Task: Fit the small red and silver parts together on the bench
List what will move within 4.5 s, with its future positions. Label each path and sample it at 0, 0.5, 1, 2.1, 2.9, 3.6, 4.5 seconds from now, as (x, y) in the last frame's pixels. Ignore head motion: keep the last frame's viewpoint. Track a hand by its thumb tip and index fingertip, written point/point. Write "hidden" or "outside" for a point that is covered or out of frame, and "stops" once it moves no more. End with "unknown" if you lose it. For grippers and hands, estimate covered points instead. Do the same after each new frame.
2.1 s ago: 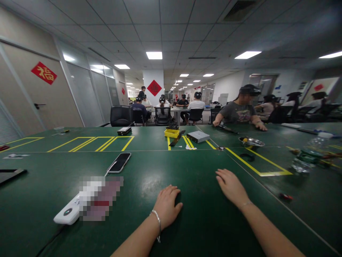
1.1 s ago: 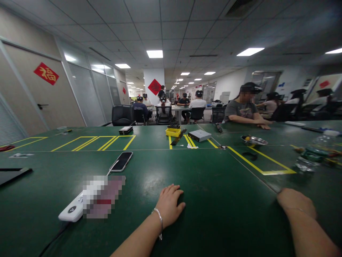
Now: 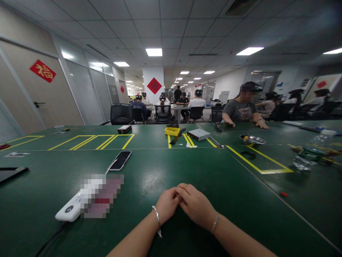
small red part: (284, 194) hidden hidden (184, 192) (185, 191) (187, 190) (184, 193)
small silver metal part: hidden (177, 187) (176, 188) (179, 192) (179, 190) (179, 189) (179, 194)
left hand: (182, 194)/(184, 197) (178, 187)/(179, 189) (178, 194)/(176, 188) (178, 186)/(180, 189) (177, 189)/(177, 189) (180, 191)/(180, 188) (181, 197)/(182, 193)
right hand: (183, 201)/(175, 191) (271, 184)/(271, 185) (269, 188)/(267, 188) (186, 192)/(185, 191) (187, 194)/(186, 191) (189, 186)/(187, 188) (184, 189)/(182, 191)

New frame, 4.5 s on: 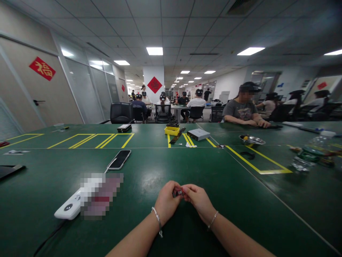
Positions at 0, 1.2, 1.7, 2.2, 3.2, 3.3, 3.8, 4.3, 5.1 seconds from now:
small red part: (183, 192) hidden hidden (286, 196) (286, 196) (286, 196) (286, 196) (286, 196) hidden
small silver metal part: (178, 193) (201, 177) (281, 195) hidden hidden (275, 191) (273, 188) (238, 187) (175, 184)
left hand: (180, 196)/(181, 192) (180, 195)/(179, 186) (179, 199)/(179, 192) (179, 199)/(180, 190) (182, 203)/(184, 190) (182, 204)/(184, 190) (182, 204)/(184, 191) (183, 198)/(184, 193) (174, 181)/(177, 186)
right hand: (183, 188)/(181, 190) (202, 175)/(200, 175) (284, 191)/(284, 194) (253, 176)/(253, 172) unknown

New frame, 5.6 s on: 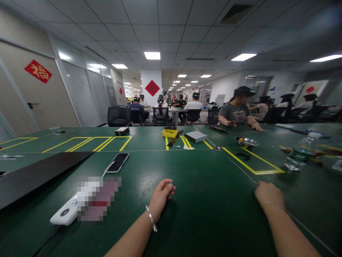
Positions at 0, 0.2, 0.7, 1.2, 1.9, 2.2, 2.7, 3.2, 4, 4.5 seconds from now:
small silver metal part: (172, 186) (172, 186) (175, 192) (178, 192) (177, 191) stops
left hand: (172, 185)/(173, 183) (176, 190)/(174, 184) (178, 197)/(177, 190) (177, 190)/(179, 190) (175, 188)/(177, 192) (177, 190)/(177, 190) (179, 194)/(175, 191) (179, 196)/(174, 191) (177, 193)/(178, 186) (175, 193)/(178, 190)

